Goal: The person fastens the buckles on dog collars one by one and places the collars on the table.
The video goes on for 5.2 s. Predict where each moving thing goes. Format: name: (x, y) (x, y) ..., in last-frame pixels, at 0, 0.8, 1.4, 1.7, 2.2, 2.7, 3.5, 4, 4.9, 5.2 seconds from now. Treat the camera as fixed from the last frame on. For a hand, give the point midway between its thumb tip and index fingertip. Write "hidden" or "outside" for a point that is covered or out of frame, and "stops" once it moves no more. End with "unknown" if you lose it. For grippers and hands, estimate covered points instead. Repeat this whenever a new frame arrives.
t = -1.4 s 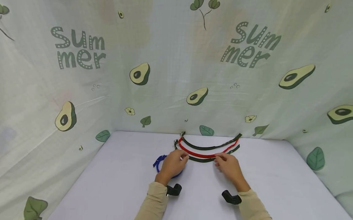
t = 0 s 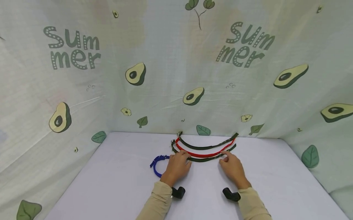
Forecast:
dark green dog collar: (201, 160) (202, 162) (201, 159) (202, 158) (201, 158) (200, 158) (201, 161) (201, 163) (200, 172) (201, 177)
left hand: (192, 161) (191, 162) (189, 159) (190, 158) (188, 154) (186, 154) (179, 148) (173, 146) (177, 147) (182, 147)

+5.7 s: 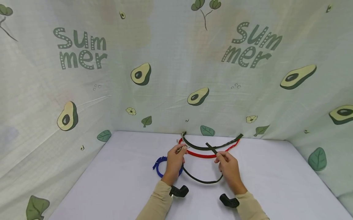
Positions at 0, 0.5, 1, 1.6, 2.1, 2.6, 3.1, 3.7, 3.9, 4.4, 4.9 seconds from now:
left hand: (187, 147) (189, 148) (194, 147) (199, 149) (204, 153) (201, 150) (202, 151) (196, 146) (203, 150) (209, 157) (208, 156)
right hand: (219, 156) (214, 158) (214, 156) (209, 156) (210, 155) (208, 156) (205, 157) (208, 160) (209, 159) (214, 156) (216, 151)

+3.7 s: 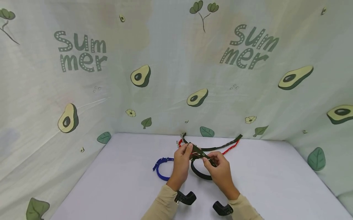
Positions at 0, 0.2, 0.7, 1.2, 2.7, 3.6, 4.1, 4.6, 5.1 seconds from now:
dark green dog collar: (202, 175) (202, 178) (204, 182) (206, 182) (208, 181) (208, 188) (207, 186) (206, 183) (206, 180)
left hand: (196, 147) (203, 151) (208, 157) (207, 157) (210, 155) (205, 154) (204, 154) (200, 151) (196, 148)
right hand: (207, 160) (209, 160) (214, 157) (216, 152) (217, 153) (209, 156) (206, 158) (210, 158) (211, 157)

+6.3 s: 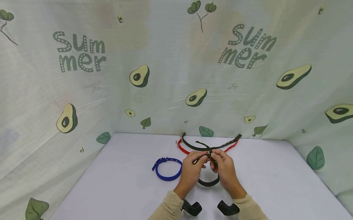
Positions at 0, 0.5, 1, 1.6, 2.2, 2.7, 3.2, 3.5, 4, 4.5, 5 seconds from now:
left hand: (209, 156) (209, 156) (208, 156) (207, 156) (207, 156) (204, 155) (201, 156) (202, 157) (206, 155) stops

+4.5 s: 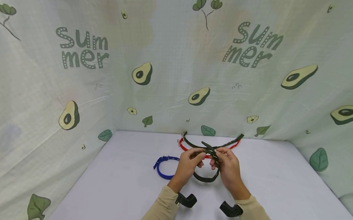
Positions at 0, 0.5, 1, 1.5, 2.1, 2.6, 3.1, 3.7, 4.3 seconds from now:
dark green dog collar: (205, 179) (205, 178) (202, 177) (201, 178) (202, 178) (202, 179) (202, 178) (202, 179) (202, 190)
left hand: (207, 154) (208, 155) (207, 156) (206, 155) (207, 154) (207, 154) (204, 152) (204, 153) (200, 159)
right hand: (219, 153) (216, 151) (214, 153) (216, 155) (216, 156) (213, 156) (214, 156) (212, 156) (209, 161)

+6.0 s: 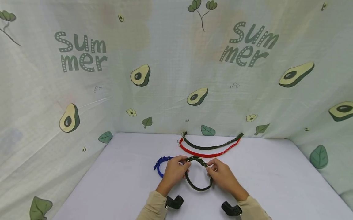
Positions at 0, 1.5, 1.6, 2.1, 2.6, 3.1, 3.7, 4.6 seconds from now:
left hand: (191, 163) (188, 165) (188, 165) (188, 166) (188, 169) (189, 167) (188, 165) (193, 156)
right hand: (209, 170) (208, 172) (208, 172) (208, 173) (209, 174) (209, 173) (209, 171) (225, 159)

